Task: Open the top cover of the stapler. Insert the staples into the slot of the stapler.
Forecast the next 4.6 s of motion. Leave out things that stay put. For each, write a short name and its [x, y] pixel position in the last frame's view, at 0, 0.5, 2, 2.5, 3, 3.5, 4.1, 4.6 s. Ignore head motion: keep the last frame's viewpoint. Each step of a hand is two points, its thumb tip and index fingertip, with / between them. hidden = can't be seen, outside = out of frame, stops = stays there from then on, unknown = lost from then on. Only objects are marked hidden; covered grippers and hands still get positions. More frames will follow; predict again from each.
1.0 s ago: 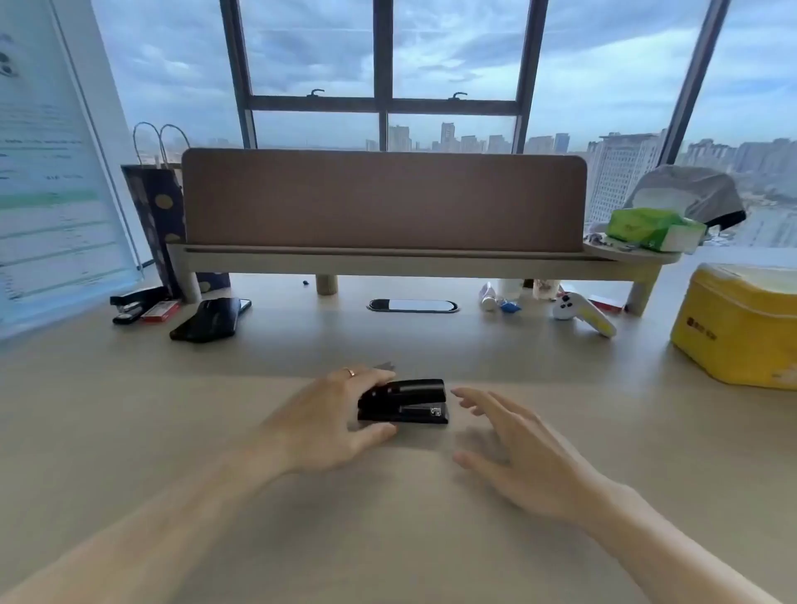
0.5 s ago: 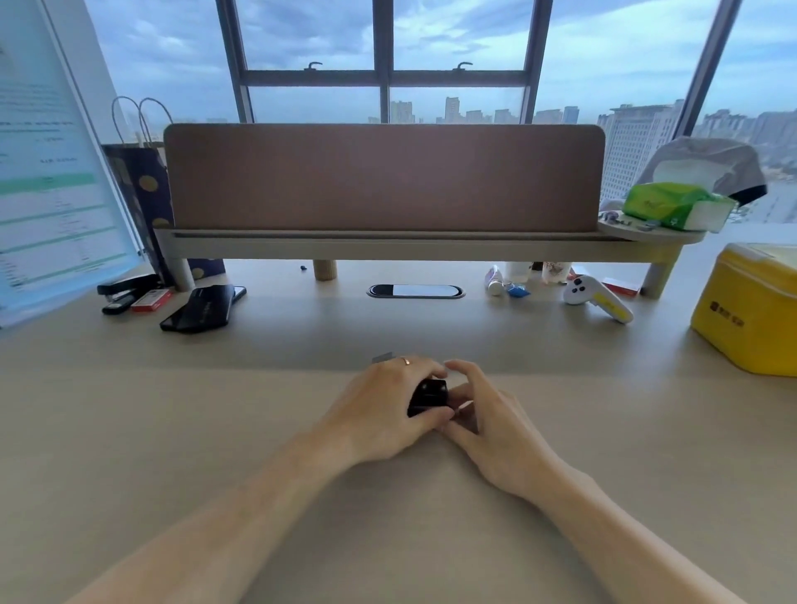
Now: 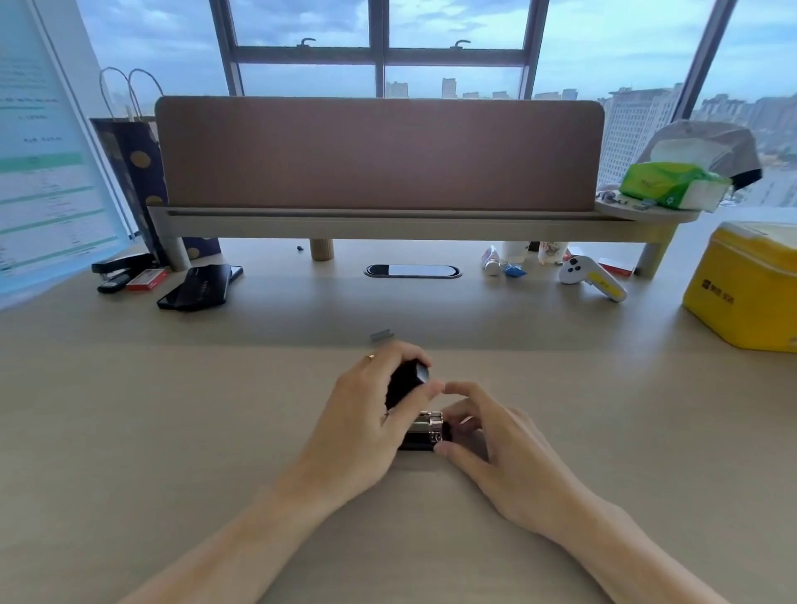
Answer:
black stapler: [415, 411] [365, 426] [370, 426] [370, 426] [370, 426] [370, 426] [370, 426] [388, 431]
small silver strip of staples: [381, 335] [381, 335] [381, 335] [388, 333] [391, 340] [387, 357] [396, 389] [402, 412]
left hand: [435, 380]/[429, 369] [243, 369]/[270, 377] [361, 348]/[357, 326] [384, 334]/[375, 334] [389, 345]/[384, 334] [381, 353]/[376, 353] [385, 395]/[383, 393] [392, 414]/[396, 411]
right hand: [442, 441]/[438, 391] [442, 447]/[434, 408] [454, 364]/[440, 353] [413, 352]/[411, 341] [402, 337]/[399, 343] [404, 356]/[399, 359] [417, 421]/[434, 390] [431, 422]/[451, 418]

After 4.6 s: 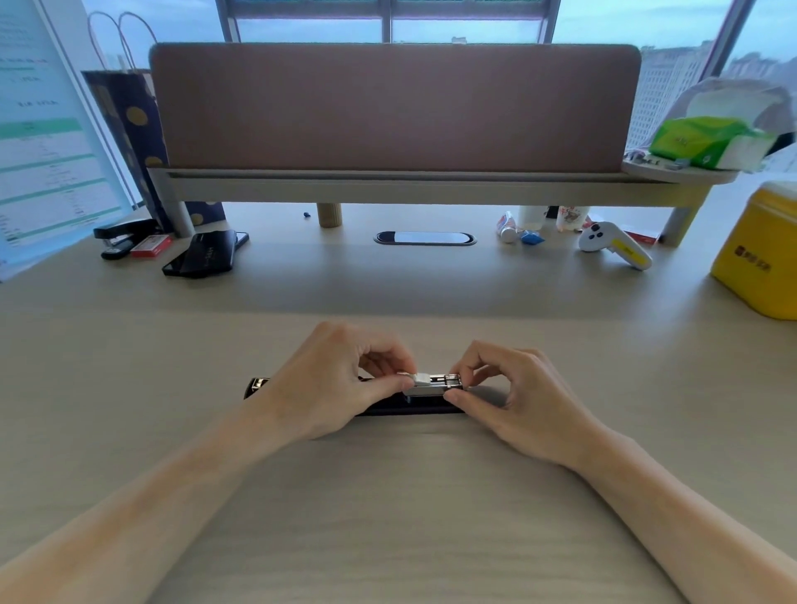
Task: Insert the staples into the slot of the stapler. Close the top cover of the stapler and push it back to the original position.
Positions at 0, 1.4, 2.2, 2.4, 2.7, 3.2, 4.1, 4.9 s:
black stapler: [405, 399] [388, 392] [416, 380] [421, 381] [424, 386] [439, 388] [415, 387] [356, 259]
left hand: [409, 381]/[414, 378] [325, 409]/[340, 380] [432, 387]/[435, 360] [438, 388]/[441, 366] [456, 330]/[414, 366] [458, 325]/[430, 377] [404, 401]/[390, 366] [350, 272]/[333, 264]
right hand: [449, 390]/[471, 386] [452, 394]/[471, 387] [450, 395]/[468, 387] [452, 395]/[483, 372] [448, 393]/[484, 357] [450, 394]/[482, 354] [459, 430]/[460, 341] [425, 366]/[424, 308]

